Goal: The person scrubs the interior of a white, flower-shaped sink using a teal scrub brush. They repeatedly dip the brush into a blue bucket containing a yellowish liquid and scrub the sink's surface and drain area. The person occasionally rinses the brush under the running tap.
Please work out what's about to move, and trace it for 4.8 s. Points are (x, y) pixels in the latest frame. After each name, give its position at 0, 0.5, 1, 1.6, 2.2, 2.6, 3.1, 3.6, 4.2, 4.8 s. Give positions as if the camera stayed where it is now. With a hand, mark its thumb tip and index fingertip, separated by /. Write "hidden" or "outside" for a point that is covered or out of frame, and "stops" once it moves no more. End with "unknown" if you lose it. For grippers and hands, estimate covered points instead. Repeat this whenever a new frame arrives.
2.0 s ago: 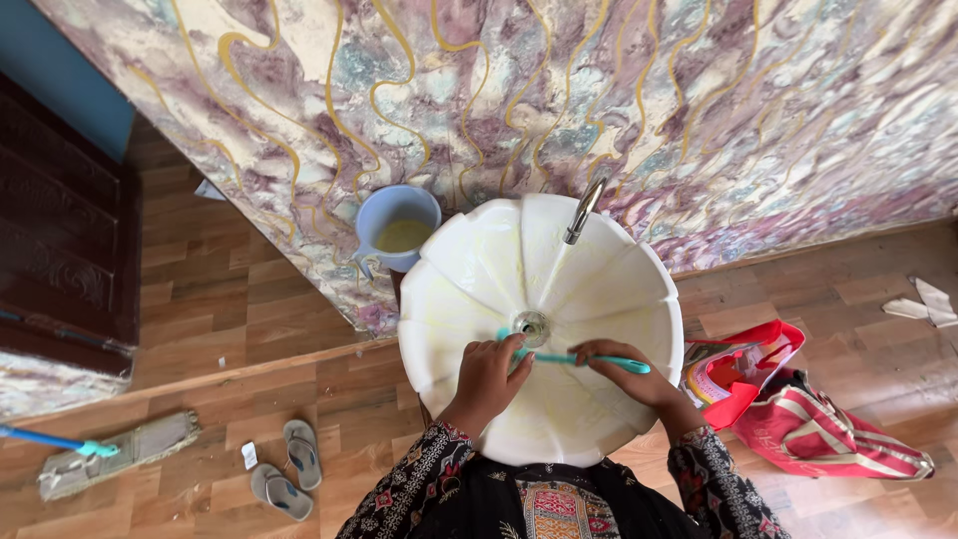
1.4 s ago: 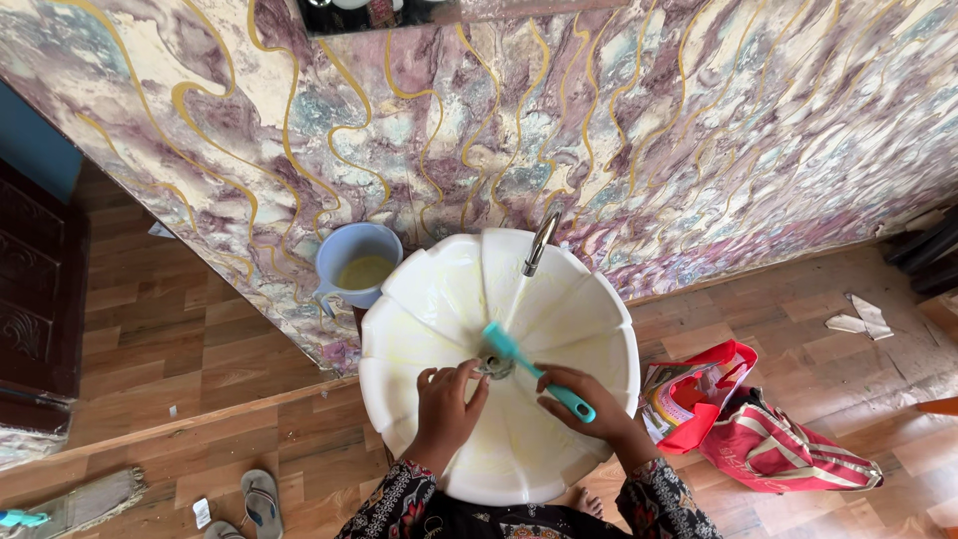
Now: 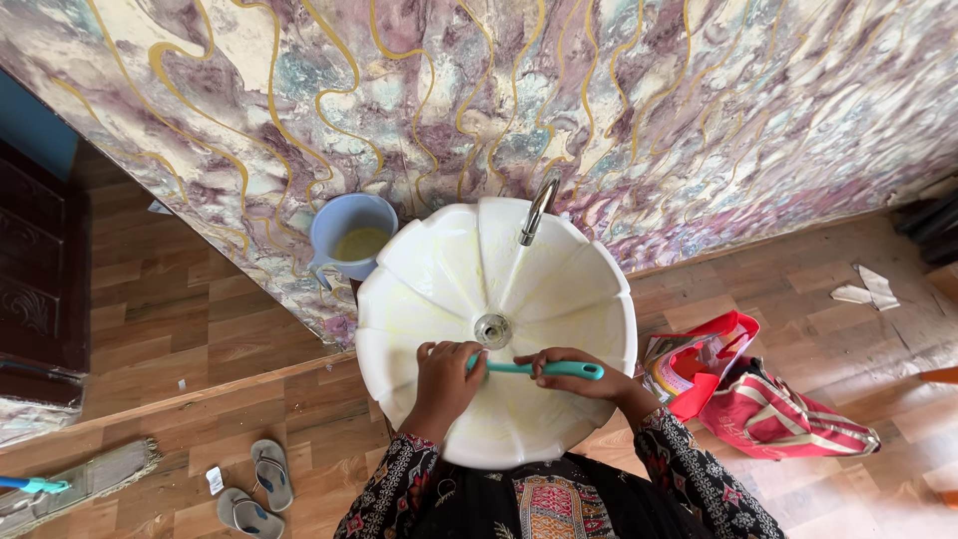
teal scrub brush: (530, 367) (534, 344) (547, 350) (554, 314) (550, 351) (550, 339) (542, 369) (548, 329) (544, 348) (566, 290)
left hand: (483, 356)/(480, 352) (552, 536)/(590, 529) (460, 504)/(495, 486) (469, 336)/(464, 345) (471, 342)/(463, 356) (462, 337)/(458, 353) (459, 333)/(456, 345) stops
right hand: (539, 386)/(539, 380) (543, 366)/(542, 355) (557, 376)/(556, 367) (560, 346)/(561, 330) (559, 357)/(552, 359) (562, 363)/(560, 352) (555, 385)/(551, 379) (565, 350)/(553, 332) (560, 367)/(555, 361) (564, 328)/(567, 313)

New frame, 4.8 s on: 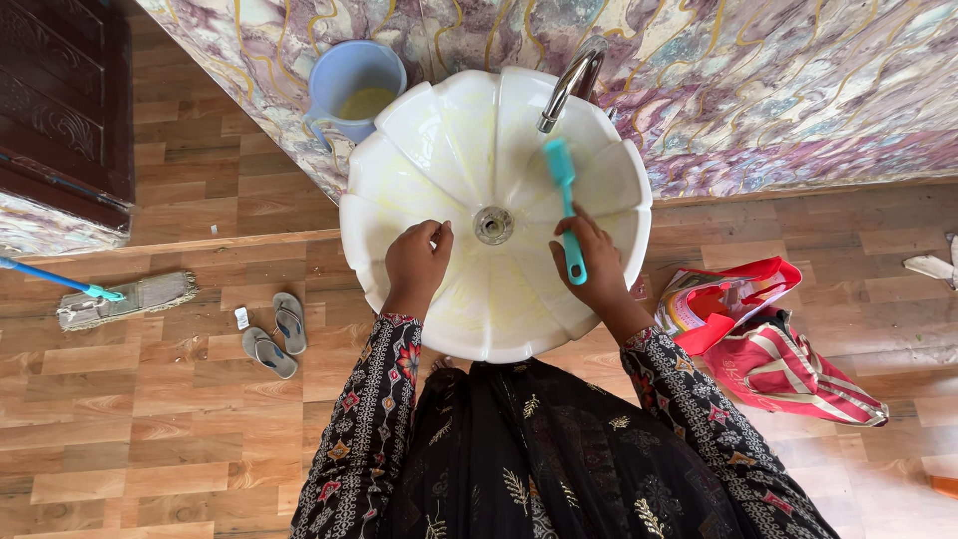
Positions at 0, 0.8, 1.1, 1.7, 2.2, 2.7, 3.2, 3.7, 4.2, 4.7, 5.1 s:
teal scrub brush: (567, 207) (550, 229) (520, 277) (526, 261) (521, 270) (563, 224) (521, 234) (559, 194) (520, 242) (516, 255) (508, 218)
left hand: (448, 225)/(442, 238) (448, 230)/(442, 241) (447, 229)/(441, 241) (448, 229)/(443, 241) (449, 228)/(444, 240) (451, 229)/(445, 243) (454, 233)/(448, 245) (454, 232)/(448, 246) (457, 236)/(450, 247) (461, 242)/(453, 254) (462, 246)/(453, 256)
right hand: (555, 248)/(562, 233) (544, 276)/(545, 259) (533, 293)/(531, 283) (535, 295)/(536, 280) (529, 297)/(531, 284) (551, 261)/(560, 248) (530, 271)/(528, 253) (563, 247)/(559, 226) (536, 286)/(527, 262) (532, 291)/(524, 278) (516, 255)/(516, 241)

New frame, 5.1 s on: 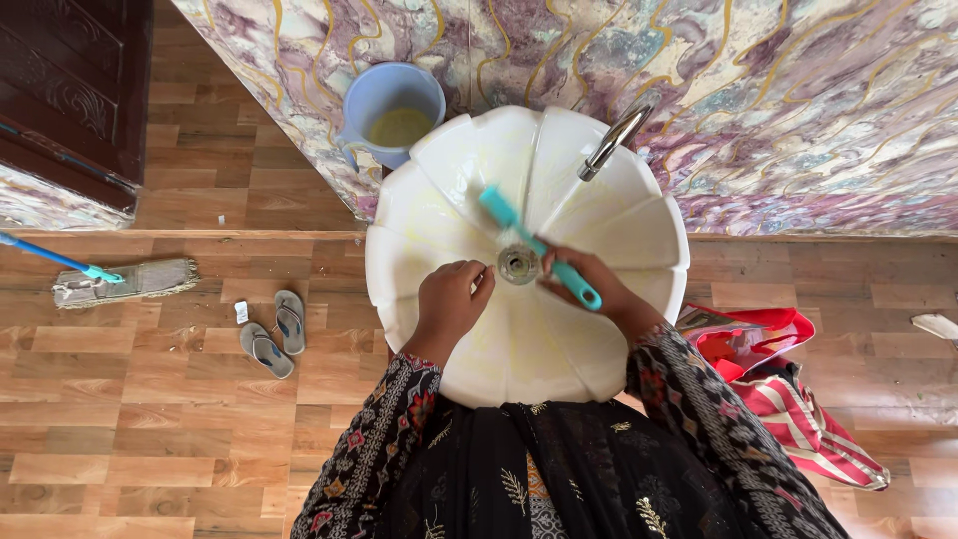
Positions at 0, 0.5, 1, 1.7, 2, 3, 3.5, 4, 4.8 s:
teal scrub brush: (539, 249) (520, 275) (533, 259) (511, 248) (526, 289) (466, 263) (564, 309) (509, 317) (464, 280)
left hand: (490, 271)/(479, 280) (486, 267)/(479, 275) (492, 275)/(482, 283) (505, 307)/(487, 314) (494, 290)/(483, 296) (408, 292)/(433, 275) (401, 302)/(432, 280) (299, 291)/(332, 247) (372, 277)/(394, 252)
right hand: (542, 286)/(545, 273) (535, 314)/(537, 300) (545, 295)/(545, 285) (513, 291)/(515, 284) (548, 323)/(547, 319) (484, 302)/(490, 289) (573, 336)/(575, 326) (520, 356)/(528, 341) (461, 319)/(470, 308)

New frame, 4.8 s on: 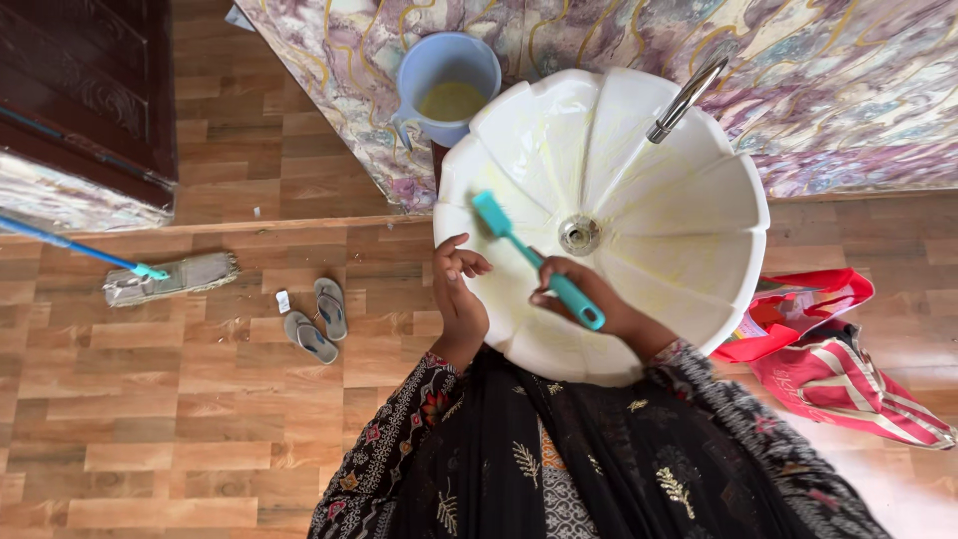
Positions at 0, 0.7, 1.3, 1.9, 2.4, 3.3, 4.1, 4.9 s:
teal scrub brush: (536, 260) (622, 282) (596, 311) (619, 243) (661, 271) (655, 251) (742, 305) (673, 246)
left hand: (451, 266)/(465, 238) (444, 273)/(465, 231) (465, 268)/(468, 226) (463, 254)/(482, 219) (475, 251)/(487, 214) (458, 261)/(457, 218) (483, 245)/(490, 217) (478, 250)/(473, 216)
right hand: (537, 300)/(546, 289) (623, 330)/(635, 305) (626, 341)/(626, 320) (604, 298)/(618, 277) (645, 294)/(651, 294) (647, 258)/(639, 257) (723, 302)/(706, 292) (675, 260)/(667, 253)

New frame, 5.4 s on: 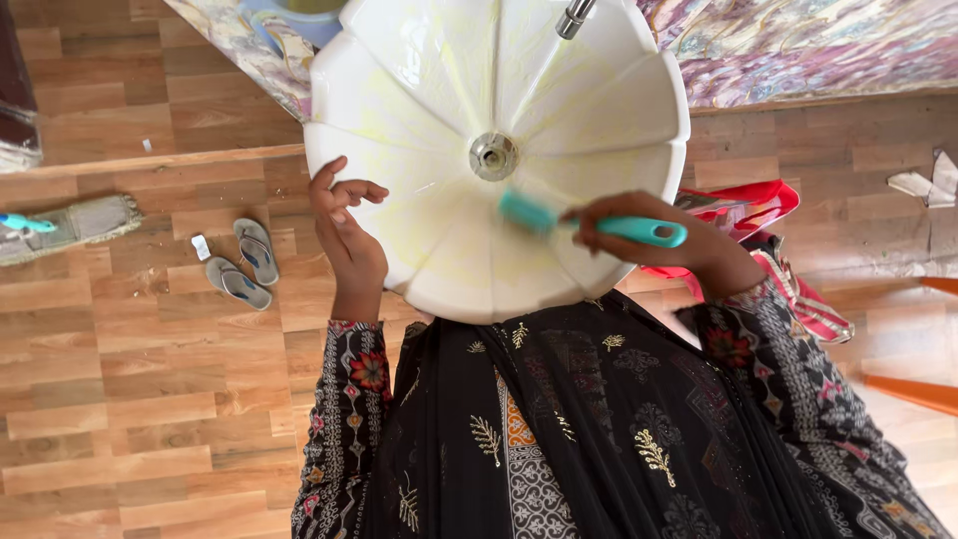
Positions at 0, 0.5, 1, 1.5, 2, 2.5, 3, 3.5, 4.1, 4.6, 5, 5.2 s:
teal scrub brush: (588, 223) (525, 210) (543, 203) (599, 181) (617, 178) (660, 184) (606, 167) (572, 159) (526, 176) (506, 175) (513, 167) (508, 188)
left hand: (337, 209)/(347, 165) (372, 194)/(381, 159) (373, 195)/(380, 161) (356, 206)/(362, 168) (352, 208)/(359, 170) (353, 209)/(369, 175) (359, 206)/(372, 175) (367, 211)/(377, 183) (418, 222)/(409, 187) (411, 228)/(417, 202) (413, 220)/(415, 198) (406, 212)/(404, 192)
right hand: (594, 242)/(580, 224) (511, 236)/(525, 233) (535, 227)/(543, 222) (595, 199)/(591, 183) (599, 189)/(606, 181) (636, 204)/(633, 191) (586, 199)/(596, 197) (564, 195)/(565, 188) (522, 210)/(531, 202) (504, 209)/(508, 199) (506, 199)/(513, 191) (509, 206)/(514, 192)

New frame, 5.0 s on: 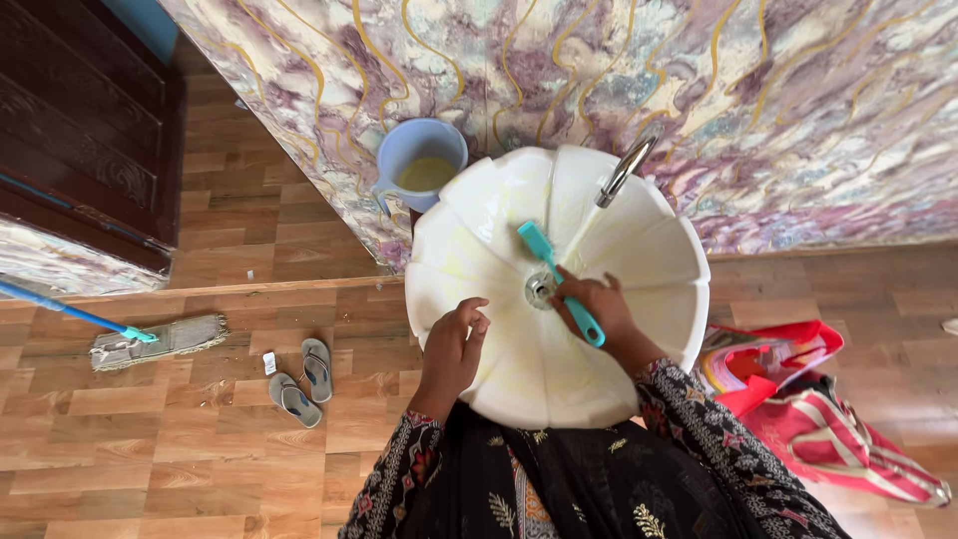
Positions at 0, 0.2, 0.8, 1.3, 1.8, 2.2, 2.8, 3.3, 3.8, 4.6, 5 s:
teal scrub brush: (561, 281) (560, 297) (468, 148) (419, 168) (440, 119) (504, 140) (548, 338) (556, 333) (566, 342) (609, 274) (613, 319)
left hand: (485, 318)/(485, 302) (479, 312)/(477, 297) (504, 337)/(484, 306) (507, 360)/(490, 316) (501, 347)/(479, 311) (495, 346)/(476, 312) (491, 359)/(483, 317) (485, 342)/(479, 302) (491, 334)/(476, 299) (491, 343)/(484, 302) (443, 347)/(429, 285)
right hand: (555, 307)/(561, 301) (561, 311)/(564, 300) (463, 155)/(465, 149) (413, 175)/(417, 167) (433, 109)/(433, 114) (510, 119)/(505, 126) (557, 344)/(537, 336) (568, 349)/(547, 332) (580, 358)/(558, 342) (608, 301)/(599, 281) (607, 340)/(599, 321)

